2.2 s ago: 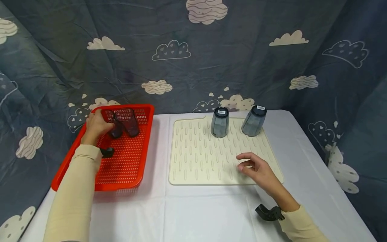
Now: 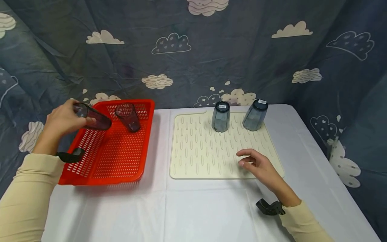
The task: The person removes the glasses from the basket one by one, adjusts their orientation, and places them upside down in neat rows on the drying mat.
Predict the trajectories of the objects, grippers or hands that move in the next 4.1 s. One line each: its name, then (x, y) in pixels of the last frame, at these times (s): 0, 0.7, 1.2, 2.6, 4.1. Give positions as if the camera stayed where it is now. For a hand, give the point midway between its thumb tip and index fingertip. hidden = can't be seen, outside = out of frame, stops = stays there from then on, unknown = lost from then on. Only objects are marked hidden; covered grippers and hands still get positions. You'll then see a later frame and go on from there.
smoky gray drinking glass: (93, 118) (112, 105) (147, 117) (205, 149) (208, 153)
left hand: (92, 112) (111, 97) (146, 111) (200, 141) (202, 146)
right hand: (242, 158) (242, 158) (240, 159) (234, 156) (223, 153)

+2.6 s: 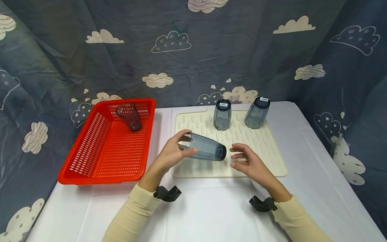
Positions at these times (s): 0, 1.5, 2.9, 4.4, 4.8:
smoky gray drinking glass: (206, 148) (209, 151) (194, 123) (188, 107) (186, 113)
left hand: (201, 140) (203, 145) (173, 134) (189, 151) (193, 155)
right hand: (236, 154) (224, 152) (212, 119) (192, 95) (188, 103)

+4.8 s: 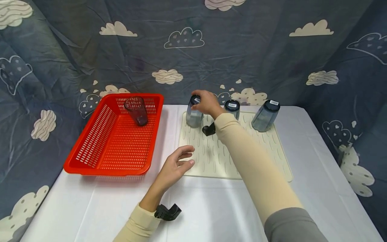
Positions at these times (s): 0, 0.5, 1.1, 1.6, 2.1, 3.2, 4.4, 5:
left hand: (200, 154) (200, 154) (201, 155) (194, 154) (175, 151) (125, 105) (145, 107) (145, 106)
right hand: (197, 101) (194, 103) (195, 104) (197, 102) (230, 123) (252, 150) (254, 153) (256, 154)

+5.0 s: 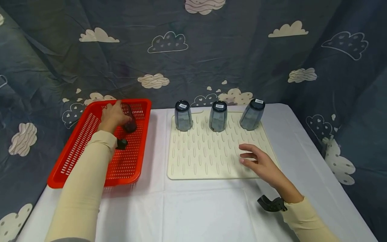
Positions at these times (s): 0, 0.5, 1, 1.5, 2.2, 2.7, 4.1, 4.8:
smoky gray drinking glass: (127, 118) (127, 119) (123, 119) (114, 115) (126, 109) (160, 116) (210, 160) (216, 158)
left hand: (132, 111) (133, 115) (127, 116) (113, 109) (124, 101) (158, 109) (203, 151) (205, 151)
right hand: (244, 152) (243, 154) (243, 156) (244, 156) (243, 156) (243, 156) (234, 161) (235, 155)

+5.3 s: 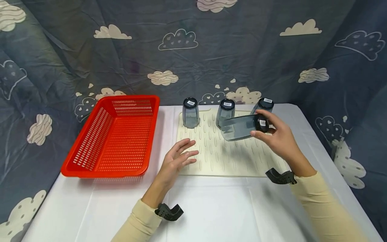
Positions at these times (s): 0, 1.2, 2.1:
smoky gray drinking glass: (244, 126) (228, 134) (228, 134)
left hand: (196, 146) (202, 154) (199, 155)
right hand: (257, 121) (231, 125) (239, 124)

